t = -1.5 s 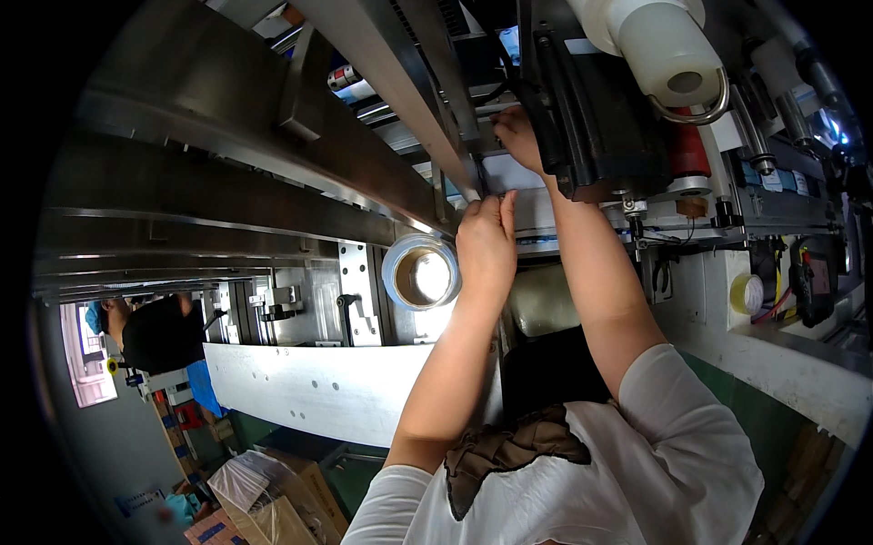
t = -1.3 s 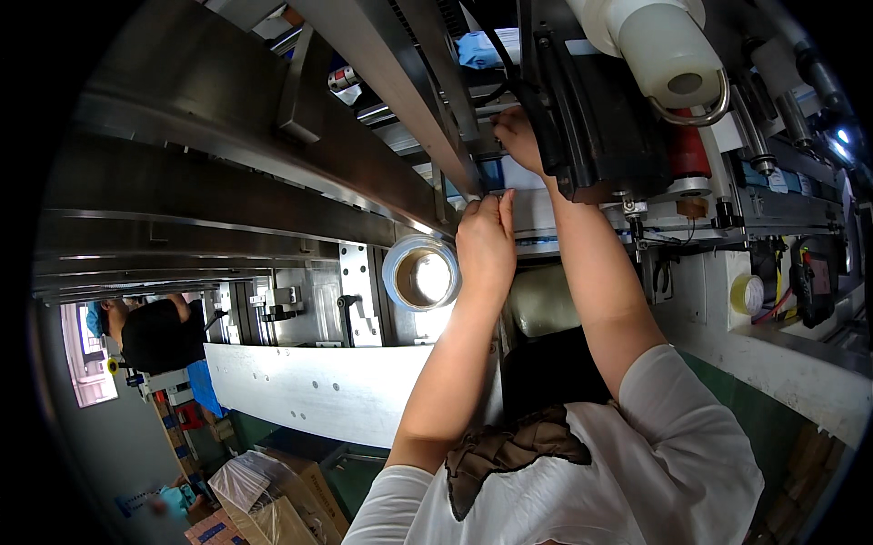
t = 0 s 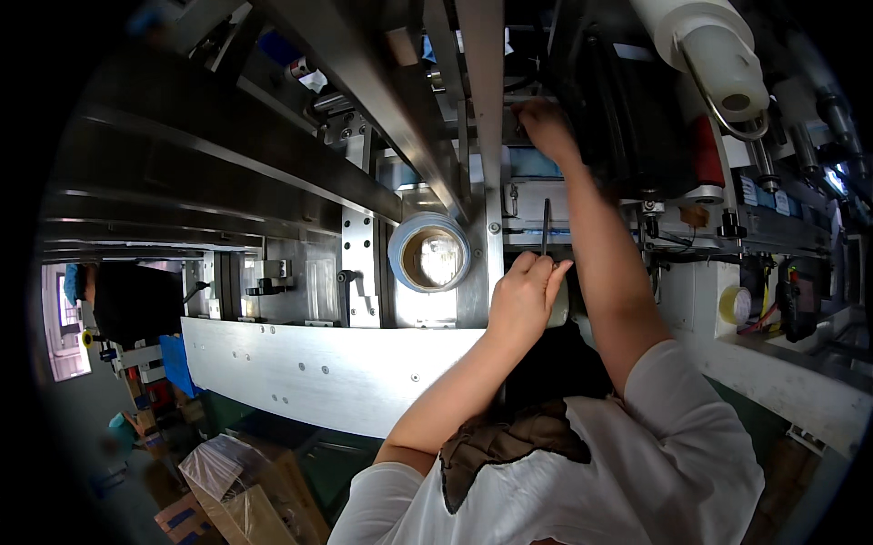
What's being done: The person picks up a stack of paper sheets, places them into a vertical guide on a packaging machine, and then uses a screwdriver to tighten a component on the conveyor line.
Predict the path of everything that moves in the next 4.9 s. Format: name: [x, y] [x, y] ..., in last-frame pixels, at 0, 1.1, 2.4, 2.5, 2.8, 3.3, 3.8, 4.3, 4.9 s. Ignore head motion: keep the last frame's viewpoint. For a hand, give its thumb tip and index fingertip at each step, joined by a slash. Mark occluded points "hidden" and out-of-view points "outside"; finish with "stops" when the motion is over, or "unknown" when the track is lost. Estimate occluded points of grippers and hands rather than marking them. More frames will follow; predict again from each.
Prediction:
thin metal screwdriver: [546, 229] [547, 228] [547, 228] [549, 229] [551, 229] [563, 244] [567, 282] hidden hidden
left hand: [563, 265]/[547, 274] [563, 262]/[545, 274] [562, 262]/[546, 274] [566, 262]/[550, 274] [569, 258]/[552, 272] [570, 269]/[550, 284] [578, 280]/[554, 295] [581, 280]/[569, 283] [578, 278]/[575, 277]
right hand: [526, 114]/[517, 107] [519, 120]/[526, 111] [513, 119]/[527, 115] [515, 118]/[528, 117] [528, 99]/[535, 98] [539, 106]/[544, 105] [518, 118]/[528, 116] [525, 122]/[533, 119] [519, 98]/[532, 98]

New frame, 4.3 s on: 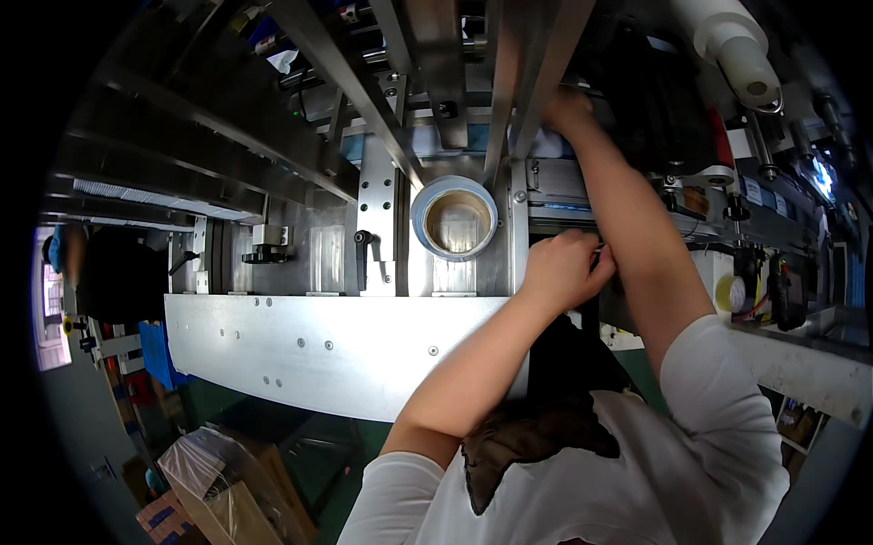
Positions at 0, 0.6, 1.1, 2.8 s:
left hand: [602, 253]/[589, 257] [600, 250]/[595, 251] [600, 256]/[593, 257] [605, 343]/[594, 315]
right hand: [540, 108]/[546, 107] [533, 86]/[544, 88] [535, 87]/[550, 87] [590, 327]/[582, 320]

